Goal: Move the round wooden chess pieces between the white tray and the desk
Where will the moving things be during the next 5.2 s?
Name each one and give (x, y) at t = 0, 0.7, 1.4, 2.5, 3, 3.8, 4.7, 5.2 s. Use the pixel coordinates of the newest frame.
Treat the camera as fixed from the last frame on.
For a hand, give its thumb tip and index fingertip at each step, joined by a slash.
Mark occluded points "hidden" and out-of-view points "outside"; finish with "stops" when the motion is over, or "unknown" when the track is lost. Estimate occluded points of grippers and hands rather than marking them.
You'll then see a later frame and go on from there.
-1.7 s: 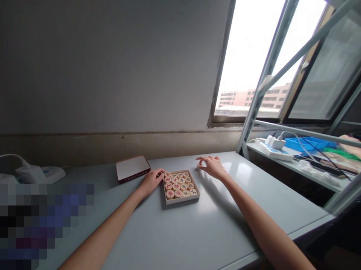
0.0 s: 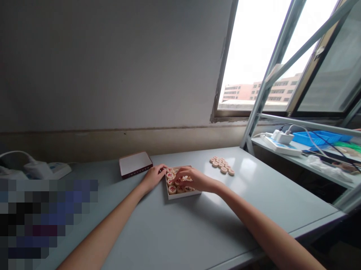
round wooden chess piece with red character: (178, 181) (206, 171) (211, 167) stops
round wooden chess piece with red character: (181, 188) (181, 188) (186, 180) (217, 180) (205, 175) (207, 190) (216, 182) (216, 179)
right hand: (178, 184)/(173, 184) (205, 168)/(204, 164) (187, 182)/(184, 180) (222, 177)/(218, 175) (206, 174)/(209, 174) (208, 173)/(206, 169) (214, 183)/(216, 179) (214, 179)/(211, 175)

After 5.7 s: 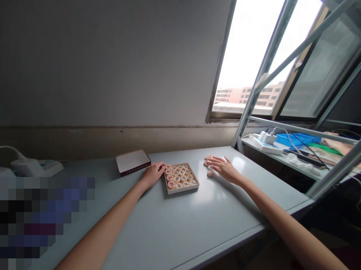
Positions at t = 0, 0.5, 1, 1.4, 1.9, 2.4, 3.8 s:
round wooden chess piece with red character: (210, 175) (210, 175) (216, 168) stops
right hand: (210, 166)/(204, 163) (215, 161)/(209, 160) (214, 169)/(211, 168) (185, 168)/(177, 162) (168, 170)/(167, 165) (197, 158)/(195, 152) (189, 167)/(184, 163)

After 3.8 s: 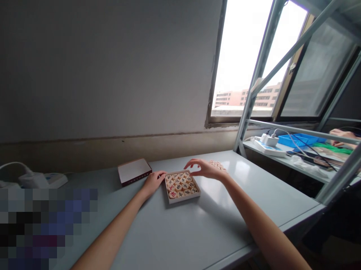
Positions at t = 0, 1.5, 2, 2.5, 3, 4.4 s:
round wooden chess piece with red character: (173, 194) (173, 193) (179, 187) (210, 181) (216, 180) hidden
right hand: (190, 174)/(185, 170) (178, 198)/(170, 194) (179, 194)/(177, 189) (211, 182)/(211, 180) (204, 175)/(201, 173) (186, 175)/(187, 174)

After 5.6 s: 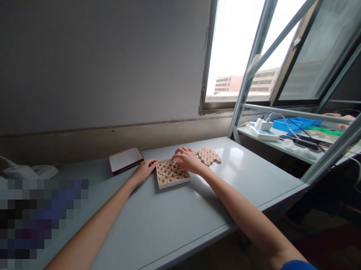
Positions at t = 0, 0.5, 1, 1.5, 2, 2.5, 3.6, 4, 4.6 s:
round wooden chess piece with black character: (177, 163) (181, 169) (195, 160) (195, 159) hidden hidden hidden hidden hidden
round wooden chess piece with black character: hidden hidden (184, 173) (184, 173) (184, 171) (193, 161) hidden hidden hidden
round wooden chess piece with black character: hidden hidden (185, 179) (185, 179) (185, 179) (185, 179) (184, 178) (185, 179) (184, 168)
right hand: (175, 163)/(173, 159) (180, 169)/(179, 168) (193, 160)/(195, 158) (187, 157)/(192, 156) (183, 173)/(182, 172) (191, 163)/(191, 162) (184, 180)/(182, 179) (187, 182)/(185, 180) (186, 170)/(184, 168)

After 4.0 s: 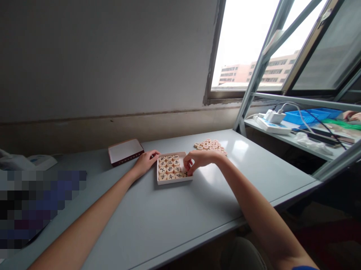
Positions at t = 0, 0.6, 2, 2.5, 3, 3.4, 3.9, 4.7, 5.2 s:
round wooden chess piece with black character: (187, 172) (187, 161) hidden hidden hidden hidden hidden hidden hidden
round wooden chess piece with black character: (179, 175) (179, 175) (223, 155) (222, 155) (226, 153) stops
round wooden chess piece with black character: hidden hidden (175, 157) (175, 157) (174, 157) (175, 157) (187, 146) hidden hidden
round wooden chess piece with black character: hidden hidden (176, 162) (176, 162) (176, 162) (176, 162) (176, 162) (183, 153) hidden
right hand: (189, 175)/(187, 173) (189, 163)/(186, 160) (222, 158)/(223, 157) (220, 159)/(222, 157) (177, 156)/(171, 154) (178, 160)/(174, 155) (187, 147)/(188, 145) (182, 157)/(181, 153) (183, 163)/(176, 157)

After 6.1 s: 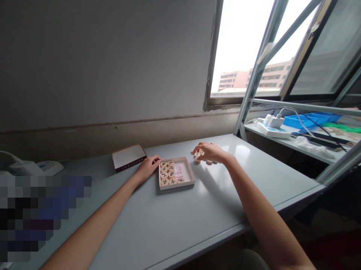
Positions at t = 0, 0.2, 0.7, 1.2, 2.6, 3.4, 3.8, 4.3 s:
round wooden chess piece with black character: (180, 180) (180, 180) (180, 179) (183, 174) (206, 164) (205, 164) hidden hidden
round wooden chess piece with black character: (170, 164) (170, 164) (170, 164) (170, 164) (170, 164) (170, 164) (169, 162) (190, 155)
right hand: (198, 159)/(194, 155) (187, 167)/(181, 164) (188, 181)/(178, 182) (187, 178)/(182, 174) (201, 163)/(201, 158) (204, 165)/(206, 161) (172, 166)/(167, 162) (187, 155)/(189, 151)

